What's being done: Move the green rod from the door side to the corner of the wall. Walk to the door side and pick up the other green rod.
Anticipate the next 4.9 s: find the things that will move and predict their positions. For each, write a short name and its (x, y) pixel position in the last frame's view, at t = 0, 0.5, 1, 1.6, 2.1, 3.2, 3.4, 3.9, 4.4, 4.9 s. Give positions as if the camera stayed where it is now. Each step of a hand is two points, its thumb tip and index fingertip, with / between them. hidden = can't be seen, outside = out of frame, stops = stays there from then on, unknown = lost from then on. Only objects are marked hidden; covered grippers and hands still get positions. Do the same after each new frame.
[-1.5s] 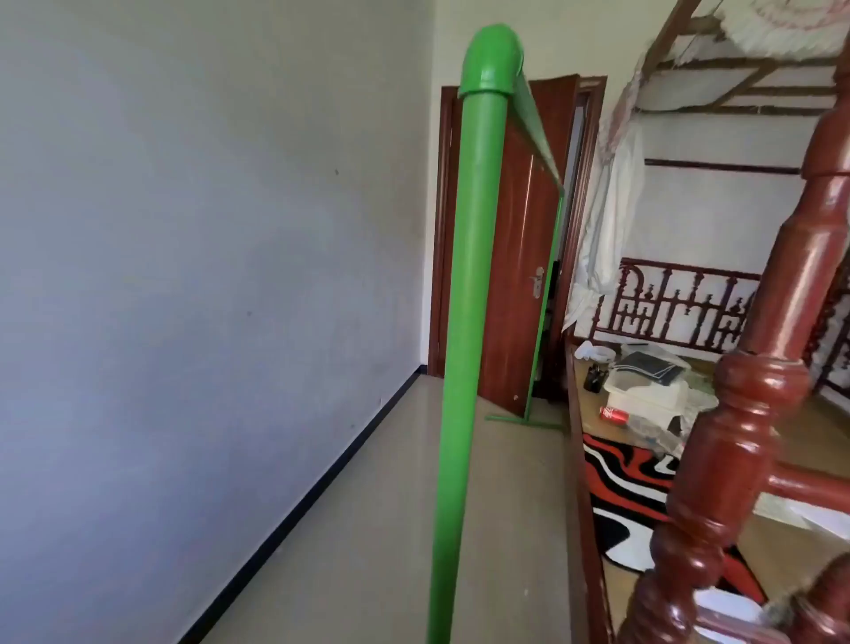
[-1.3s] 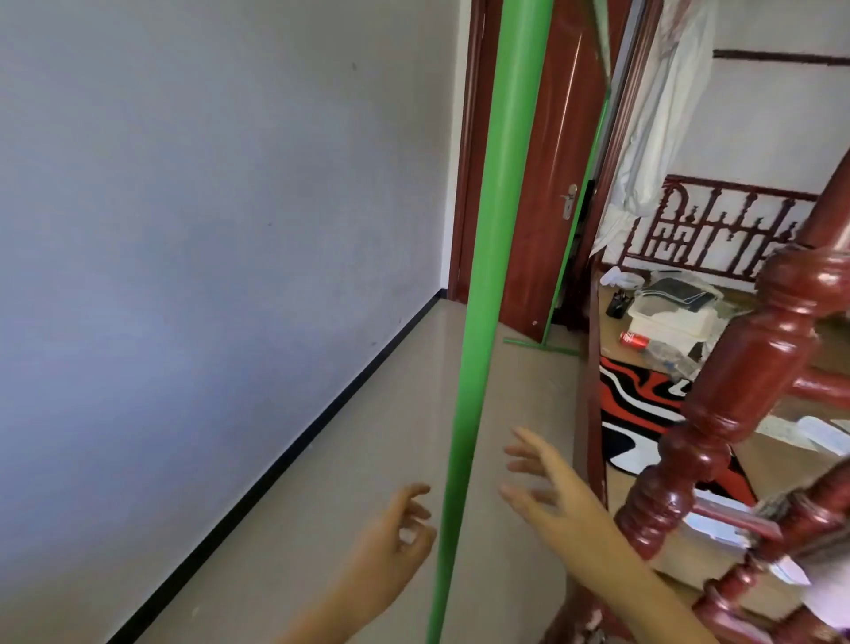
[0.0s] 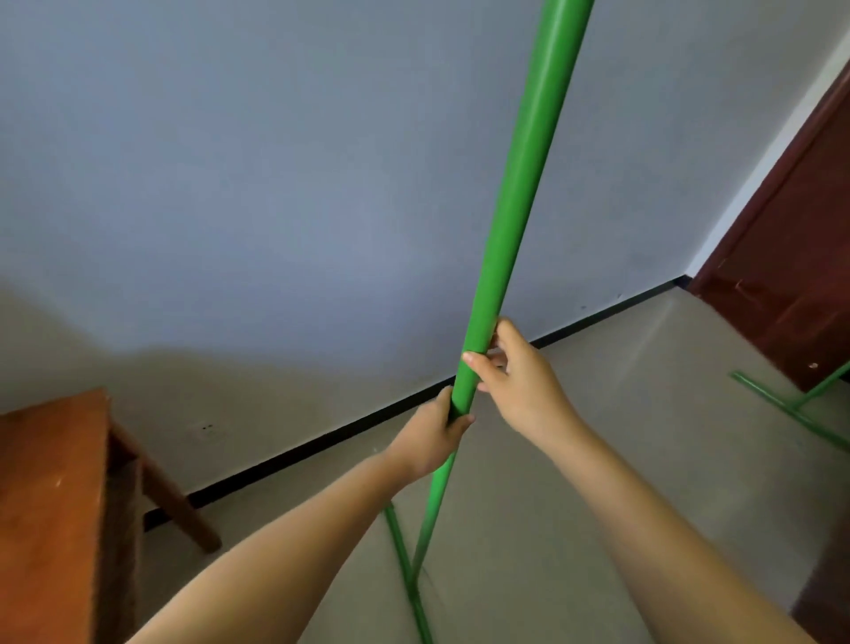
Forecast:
green pole with T-shaped foot: (478, 339) (323, 284) (263, 260) (255, 263) (804, 133) stops
left hand: (470, 414)/(461, 411) (322, 339)/(320, 333) (269, 314)/(270, 307) (255, 311)/(251, 294) (295, 418)/(308, 408) (690, 345)/(709, 330) (741, 308)/(759, 295) outside outside outside
right hand: (461, 353)/(471, 344) (286, 276)/(295, 266) (228, 249)/(239, 243) (264, 272)/(280, 244) (439, 442)/(463, 402) (806, 430)/(843, 406) outside outside outside outside

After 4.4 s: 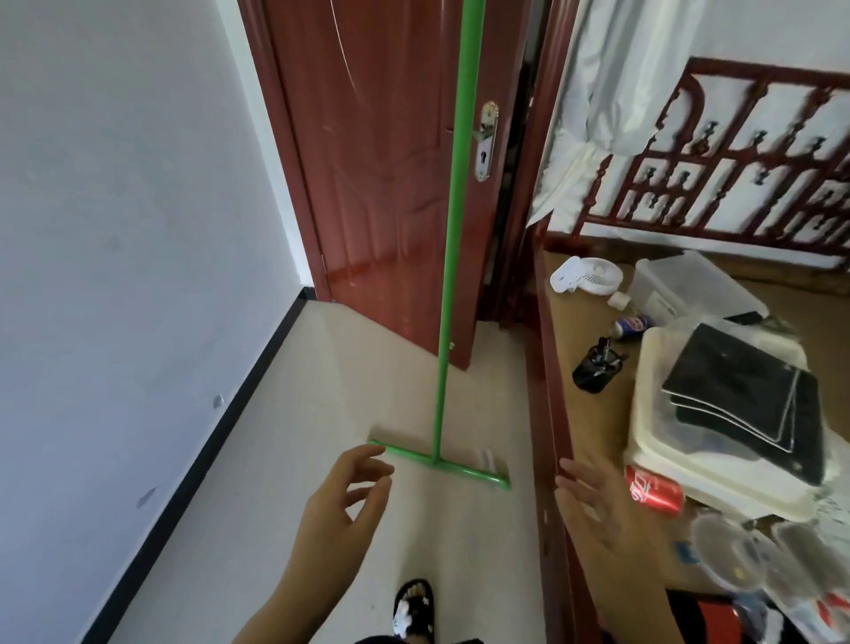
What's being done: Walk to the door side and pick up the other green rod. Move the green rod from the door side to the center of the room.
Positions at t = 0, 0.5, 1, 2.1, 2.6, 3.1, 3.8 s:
green pole with T-shaped foot: (456, 219) (456, 219) (354, 218) (138, 245) (79, 237) (83, 246) (92, 240)
left hand: (385, 483)/(394, 459) (465, 231)/(444, 214) (401, 209)/(390, 211) (233, 190)/(217, 191) (168, 183)/(154, 187) (163, 181)/(140, 184) (173, 191)/(146, 193)
right hand: (551, 492)/(569, 445) (471, 205)/(475, 177) (384, 175)/(383, 173) (221, 148)/(208, 148) (152, 137)/(128, 135) (153, 136)/(120, 135) (165, 141)/(136, 144)

